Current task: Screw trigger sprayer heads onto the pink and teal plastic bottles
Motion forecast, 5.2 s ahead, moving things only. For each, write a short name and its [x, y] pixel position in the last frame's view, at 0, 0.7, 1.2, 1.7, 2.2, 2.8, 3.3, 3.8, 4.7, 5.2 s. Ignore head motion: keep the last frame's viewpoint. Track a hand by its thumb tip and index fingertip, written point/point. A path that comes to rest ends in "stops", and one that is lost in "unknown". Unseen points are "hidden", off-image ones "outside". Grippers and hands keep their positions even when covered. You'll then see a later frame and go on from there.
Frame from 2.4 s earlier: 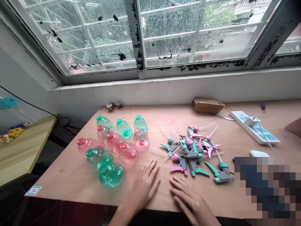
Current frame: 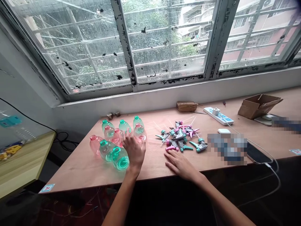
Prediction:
pink plastic bottle: [130, 139] [152, 150] [151, 148] [146, 146] [145, 150] [155, 152] [156, 152] [158, 153] stops
pink and grey trigger sprayer: [173, 144] [173, 144] [171, 151] [184, 147] [186, 147] [177, 151] [177, 154] [178, 154] [179, 156] [179, 156]
left hand: [142, 139]/[134, 130] [159, 155]/[148, 141] [153, 152]/[147, 143] [140, 149]/[138, 144] [136, 149]/[139, 145] [151, 153]/[147, 143] [151, 152]/[151, 144] [154, 156]/[148, 143] [159, 165]/[146, 143] [159, 165]/[147, 143]
right hand: [167, 164]/[163, 154] [170, 157]/[169, 147] [169, 156]/[167, 147] [183, 147]/[180, 142] [184, 147]/[183, 141] [176, 151]/[175, 145] [175, 156]/[171, 150] [173, 152]/[172, 151] [171, 158]/[172, 155] [171, 158]/[172, 156]

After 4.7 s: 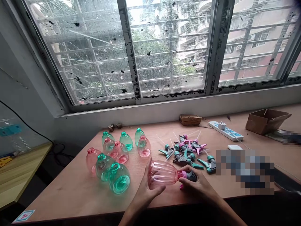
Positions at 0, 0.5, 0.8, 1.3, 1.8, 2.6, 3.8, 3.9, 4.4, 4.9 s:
left hand: [165, 187]/[150, 159] [165, 187]/[151, 159] [165, 186]/[153, 160] [165, 187]/[151, 159] [164, 187]/[153, 161] [164, 185]/[154, 160] [167, 187]/[152, 158] [168, 189]/[153, 159] [166, 186]/[153, 159] [166, 185]/[156, 160]

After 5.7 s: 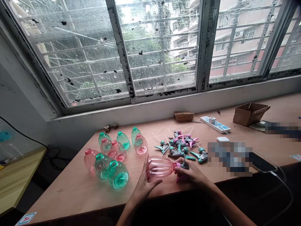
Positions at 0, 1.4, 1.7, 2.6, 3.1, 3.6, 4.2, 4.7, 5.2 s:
left hand: [162, 180]/[148, 155] [162, 181]/[148, 156] [161, 179]/[147, 155] [162, 179]/[150, 156] [162, 179]/[149, 156] [162, 179]/[149, 155] [161, 177]/[153, 158] stops

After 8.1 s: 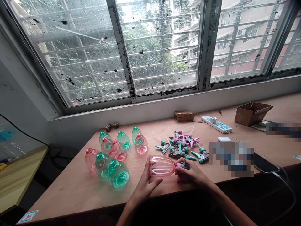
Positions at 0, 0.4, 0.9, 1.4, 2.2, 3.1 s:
pink plastic bottle: [162, 166] [162, 166] [162, 166] [162, 168] [157, 177] [160, 169]
pink and grey trigger sprayer: [184, 165] [184, 165] [184, 165] [184, 165] [183, 177] [177, 152]
left hand: [161, 178]/[150, 156] [161, 177]/[150, 155] [161, 178]/[149, 155] [161, 178]/[150, 155] [153, 178]/[150, 165] [153, 169]/[154, 157]
right hand: [176, 168]/[178, 167] [176, 168]/[178, 166] [176, 168]/[178, 167] [176, 168]/[177, 166] [177, 172]/[177, 179] [168, 167]/[171, 153]

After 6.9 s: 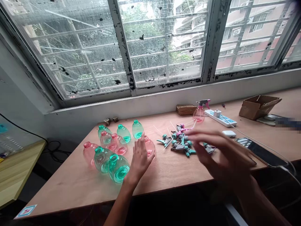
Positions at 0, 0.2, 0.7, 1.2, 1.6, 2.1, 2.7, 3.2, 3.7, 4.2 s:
pink plastic bottle: [148, 148] [149, 155] [149, 153] [151, 152] [155, 157] [160, 162] [163, 160] stops
pink and grey trigger sprayer: hidden hidden [188, 133] [205, 146] [201, 150] [189, 158] stops
left hand: [152, 150]/[146, 133] [155, 158]/[145, 143] [155, 160]/[142, 148] [147, 157]/[140, 148] [143, 157]/[142, 148] [146, 157]/[150, 151] [161, 166]/[152, 149] [162, 169]/[151, 148] [164, 170]/[151, 147] [164, 172]/[150, 148]
right hand: [186, 141]/[182, 133] [187, 134]/[179, 128] [186, 133]/[184, 131] [204, 146]/[201, 146] [200, 148]/[197, 150] [187, 158]/[184, 153] [182, 159]/[181, 155] [181, 160]/[180, 156] stops

